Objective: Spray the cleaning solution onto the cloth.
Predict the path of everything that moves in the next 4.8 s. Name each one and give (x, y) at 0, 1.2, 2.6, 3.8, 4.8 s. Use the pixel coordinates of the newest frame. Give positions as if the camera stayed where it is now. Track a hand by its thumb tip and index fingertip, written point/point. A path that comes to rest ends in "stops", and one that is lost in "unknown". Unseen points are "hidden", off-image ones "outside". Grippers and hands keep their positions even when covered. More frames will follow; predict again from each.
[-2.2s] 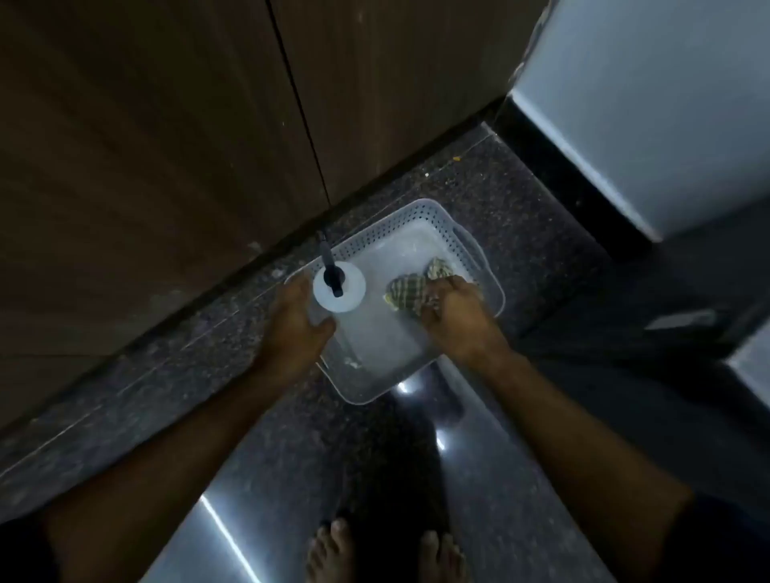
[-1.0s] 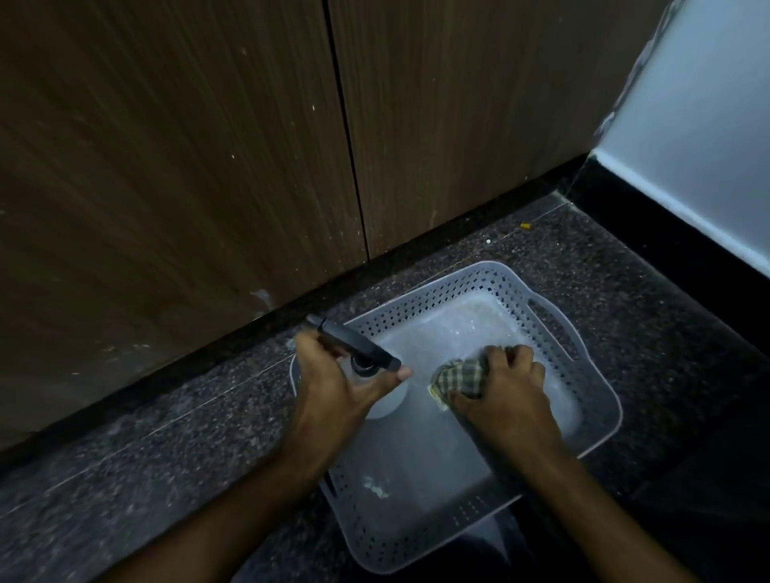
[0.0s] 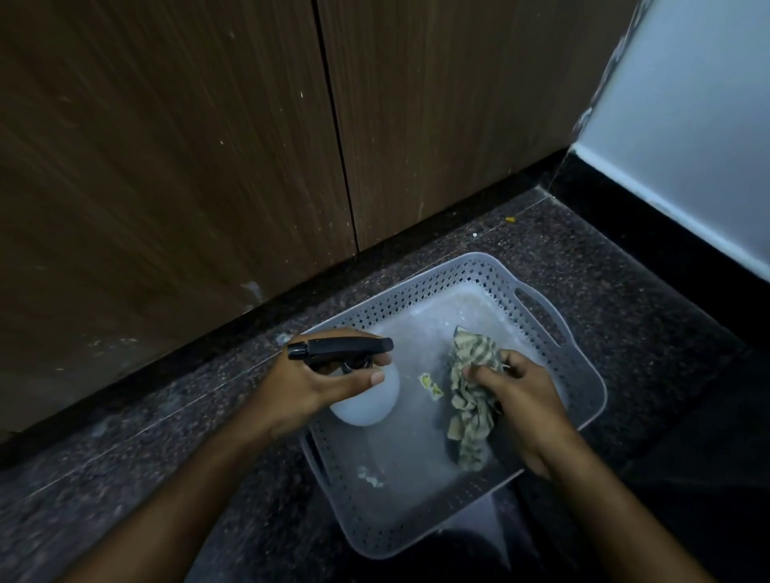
white spray bottle with black trigger: (360, 380) (384, 359) (360, 394) (335, 384) (310, 393)
green checkered cloth: (474, 394) (478, 390) (473, 363) (487, 338) (487, 335)
left hand: (380, 375)/(388, 353) (423, 385)/(400, 330) (420, 355)/(429, 349) (436, 331)/(395, 350) (413, 357)/(369, 377)
right hand: (465, 372)/(469, 359) (465, 360)/(467, 358) (502, 315)/(456, 315) (522, 281)/(474, 288) (523, 276)/(475, 284)

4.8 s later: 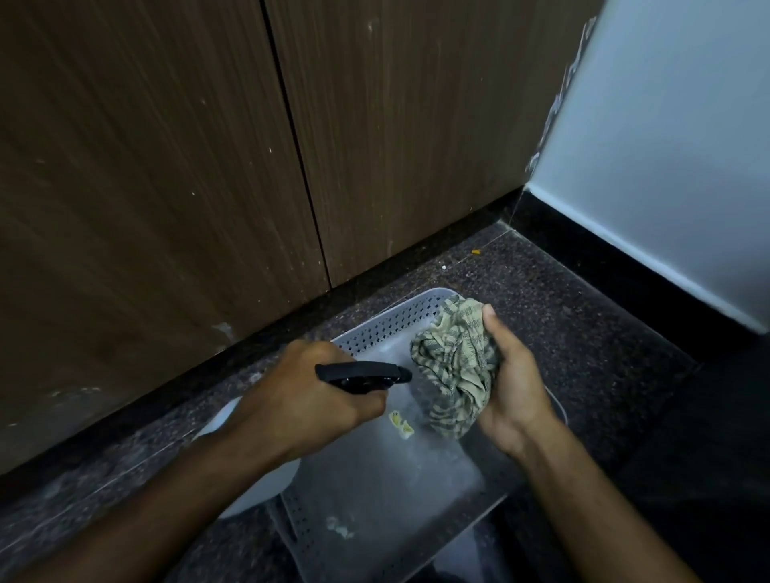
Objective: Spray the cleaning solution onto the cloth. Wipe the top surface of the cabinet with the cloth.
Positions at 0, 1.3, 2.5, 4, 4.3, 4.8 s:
white spray bottle with black trigger: (279, 435) (268, 440) (325, 417) hidden hidden hidden
green checkered cloth: (456, 365) (432, 371) (428, 381) hidden hidden hidden
left hand: (383, 392)/(339, 415) (373, 387)/(331, 408) (368, 394)/(368, 359) outside unknown
right hand: (484, 308)/(442, 317) (454, 315)/(415, 326) (451, 322)/(414, 332) unknown

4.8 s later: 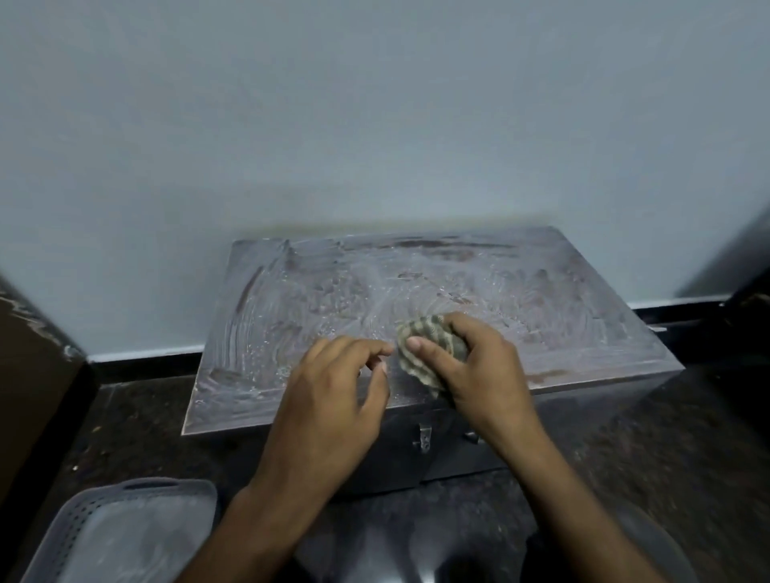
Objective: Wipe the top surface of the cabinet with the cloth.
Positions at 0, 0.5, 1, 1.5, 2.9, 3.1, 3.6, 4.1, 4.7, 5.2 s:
green checkered cloth: (431, 349) (409, 360) (412, 362) (397, 376) (507, 353) (456, 381) (447, 366) (465, 355) (502, 349) (501, 357)
left hand: (386, 368)/(393, 350) (370, 356)/(375, 351) (356, 355)/(367, 342) (347, 373)/(352, 357) (415, 365)/(422, 354) (424, 363)/(431, 351) (390, 367)/(423, 328) (428, 354)/(447, 334) (451, 355)/(460, 343) (481, 344)/(491, 328)
right hand: (408, 338)/(422, 340) (385, 357)/(394, 323) (404, 354)/(400, 322) (377, 382)/(372, 364) (496, 336)/(495, 331) (447, 381)/(445, 369) (443, 376)/(443, 360) (464, 356)/(461, 341) (492, 338)/(497, 327) (489, 365)/(491, 344)

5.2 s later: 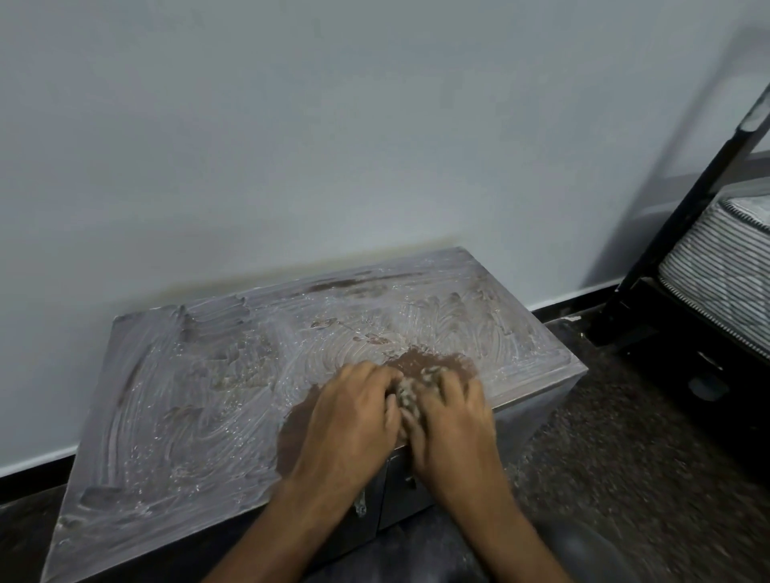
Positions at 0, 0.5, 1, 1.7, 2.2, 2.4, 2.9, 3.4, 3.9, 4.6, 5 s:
green checkered cloth: (421, 397) (431, 409) (351, 449) (287, 457) (287, 451) (344, 420) (293, 450) (249, 469) (221, 473) (171, 447) (146, 463)
left hand: (397, 390)/(405, 370) (409, 390)/(418, 371) (317, 410)/(338, 391) (202, 446)/(220, 419) (235, 435)/(251, 416) (276, 428)/(290, 410) (238, 429)/(257, 409) (163, 439)/(182, 412) (98, 457)/(119, 431) (46, 491)/(53, 449) (35, 486)/(47, 459)
right hand: (410, 409)/(410, 384) (415, 426)/(413, 400) (326, 481)/(324, 447) (250, 481)/(248, 449) (262, 485)/(258, 451) (344, 428)/(338, 407) (252, 485)/(247, 455) (218, 473)/(213, 447) (191, 507)/(175, 474) (135, 449)/(132, 432) (102, 468)/(89, 442)

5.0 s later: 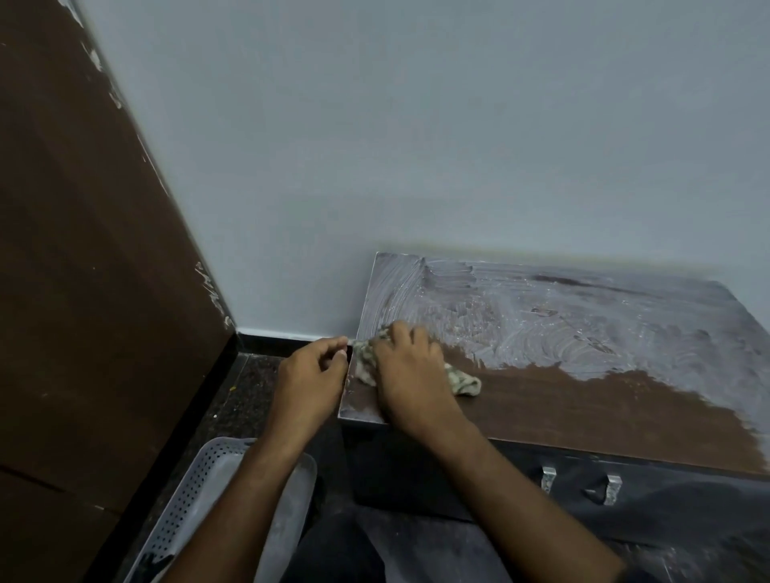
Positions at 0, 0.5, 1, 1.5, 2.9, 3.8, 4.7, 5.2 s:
green checkered cloth: (403, 367) (395, 382) (469, 389) (520, 405) (572, 360) (498, 368) (431, 360) (415, 336)
left hand: (341, 350)/(345, 336) (335, 343)/(340, 330) (419, 356)/(427, 345) (474, 364)/(483, 353) (527, 342)/(534, 336) (452, 330)/(462, 314) (395, 319)/(401, 312) (366, 316)/(357, 302)
right hand: (380, 357)/(373, 336) (351, 383)/(348, 363) (449, 392)/(441, 370) (492, 415)/(485, 394) (554, 351)/(546, 332) (483, 375)/(472, 347) (399, 367)/(391, 344) (387, 333)/(379, 318)

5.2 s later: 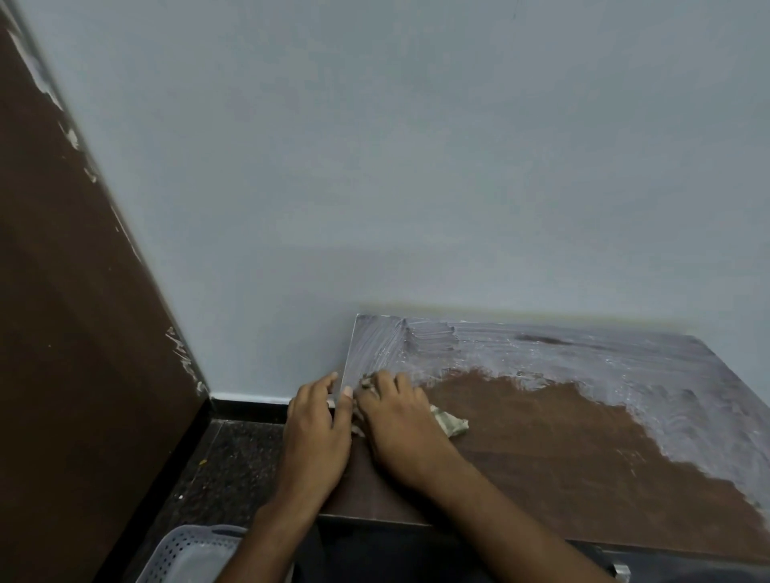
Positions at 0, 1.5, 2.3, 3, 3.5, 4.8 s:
green checkered cloth: (397, 409) (379, 400) (388, 366) (417, 404) (488, 372) (448, 350)
left hand: (345, 389)/(335, 372) (329, 377)/(339, 374) (341, 350)/(340, 340) (363, 368)/(366, 351) (405, 373)/(406, 354) (384, 351)/(388, 334)
right hand: (367, 407)/(359, 390) (357, 404)/(345, 390) (354, 365)/(352, 352) (397, 422)/(386, 395) (461, 363)/(459, 355) (428, 339)/(424, 332)

